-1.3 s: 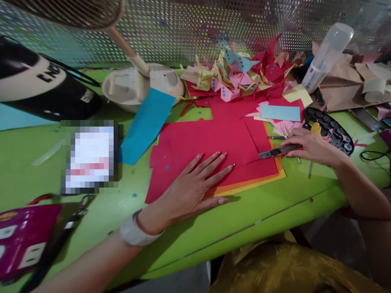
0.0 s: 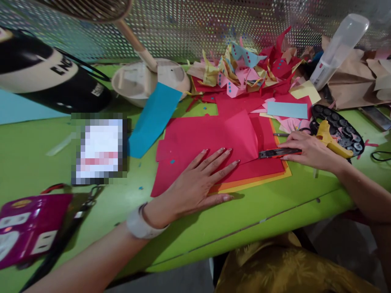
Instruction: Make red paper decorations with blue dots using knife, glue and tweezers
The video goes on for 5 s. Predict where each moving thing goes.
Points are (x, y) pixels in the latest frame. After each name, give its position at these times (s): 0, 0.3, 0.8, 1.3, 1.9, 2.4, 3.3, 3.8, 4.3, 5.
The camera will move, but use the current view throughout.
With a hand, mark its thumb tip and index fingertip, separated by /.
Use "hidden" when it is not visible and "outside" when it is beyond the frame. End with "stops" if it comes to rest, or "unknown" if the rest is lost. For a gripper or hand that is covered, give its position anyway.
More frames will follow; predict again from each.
utility knife: (278, 152) (278, 154) (276, 153) (270, 157) (264, 160) (265, 157) (263, 152) (262, 155) (258, 155) (254, 156)
right hand: (283, 155)/(277, 149) (285, 157)/(279, 152) (279, 156)/(273, 149) (277, 160)/(269, 153) (273, 162)/(264, 156) (275, 160)/(267, 152) (269, 155)/(265, 147) (267, 158)/(261, 150) (264, 159)/(258, 151) (259, 160)/(254, 152)

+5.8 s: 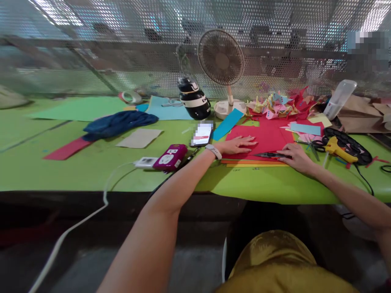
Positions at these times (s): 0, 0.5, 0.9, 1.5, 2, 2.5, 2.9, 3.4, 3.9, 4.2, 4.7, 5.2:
utility knife: (271, 155) (267, 155) (265, 156) (263, 156) (269, 160) (300, 155) (301, 155) (299, 155) (301, 157) (301, 156) (300, 154) (280, 155)
right hand: (278, 157)/(274, 153) (273, 158)/(270, 154) (272, 158)/(268, 154) (268, 159)/(265, 155) (277, 162)/(273, 159) (307, 160)/(303, 155) (309, 161)/(306, 157) (309, 160)/(306, 156) (310, 161)/(306, 157) (311, 161)/(307, 158) (309, 159)/(305, 155) (286, 159)/(283, 155)

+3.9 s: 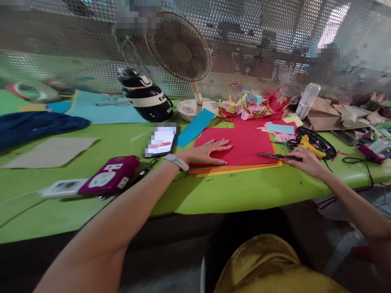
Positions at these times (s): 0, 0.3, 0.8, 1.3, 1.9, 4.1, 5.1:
utility knife: (278, 157) (278, 156) (277, 154) (258, 158) (235, 162) (273, 130) (273, 130)
red paper sheet: (236, 143) (236, 143) (236, 143) (236, 143) (236, 143) (223, 128) (225, 132)
left hand: (226, 164)/(234, 146) (227, 164)/(233, 145) (226, 149)/(233, 145) (223, 152)/(234, 144) (223, 153)/(234, 145) (223, 144)/(224, 140) (216, 139)/(221, 138)
right hand: (287, 160)/(284, 157) (288, 161)/(284, 157) (286, 159)/(282, 154) (264, 161)/(261, 157) (244, 164)/(240, 160) (248, 146)/(241, 132) (250, 145)/(246, 142)

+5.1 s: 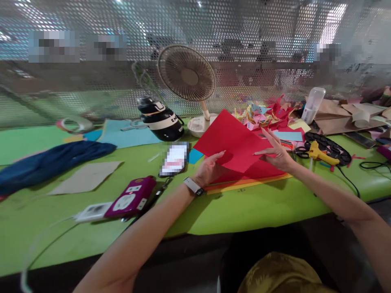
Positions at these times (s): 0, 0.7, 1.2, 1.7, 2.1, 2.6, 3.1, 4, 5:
red paper sheet: (232, 145) (231, 141) (235, 147) (238, 144) (236, 144) (235, 144) (232, 141) (223, 138) (226, 139)
left hand: (224, 153)/(229, 151) (232, 153)/(226, 149) (234, 155)/(230, 151) (233, 157)/(229, 153) (236, 159)/(232, 156) (236, 158)/(232, 156) (232, 155)/(226, 151) (227, 150)/(223, 148) (226, 150)/(219, 149)
right hand: (258, 157)/(254, 154) (259, 148)/(262, 152) (256, 152)/(259, 154) (258, 149)/(263, 154) (256, 150)/(261, 156) (256, 151)/(260, 156) (269, 137)/(264, 145) (231, 150)/(232, 152) (259, 142)/(259, 147)

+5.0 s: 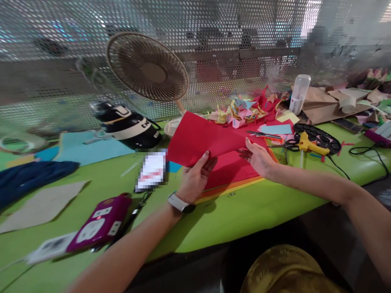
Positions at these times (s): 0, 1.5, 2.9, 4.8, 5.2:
red paper sheet: (208, 140) (211, 142) (211, 141) (227, 155) (228, 156)
left hand: (209, 152)/(201, 153) (213, 154)/(207, 154) (212, 153)/(206, 153) (218, 171)/(204, 174) (218, 171)/(206, 163)
right hand: (245, 140)/(246, 145) (247, 145)/(245, 149) (248, 146)/(248, 151) (256, 164)/(260, 166) (257, 165)/(261, 167)

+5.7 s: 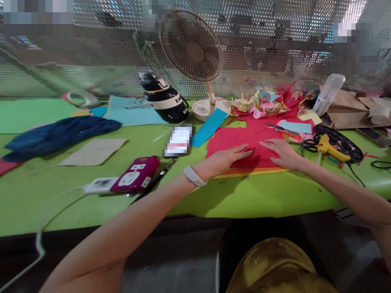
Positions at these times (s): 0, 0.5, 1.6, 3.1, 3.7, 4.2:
red paper sheet: (243, 144) (244, 144) (245, 145) (242, 147) (242, 146) (235, 117)
left hand: (236, 158)/(248, 148) (241, 162)/(256, 159) (194, 173)/(225, 160) (205, 168)/(226, 162) (213, 165)/(226, 159) (226, 138)/(222, 122)
right hand: (270, 158)/(259, 145) (270, 159)/(257, 156) (291, 163)/(272, 159) (245, 151)/(249, 139) (246, 149)/(251, 139) (255, 121)/(258, 121)

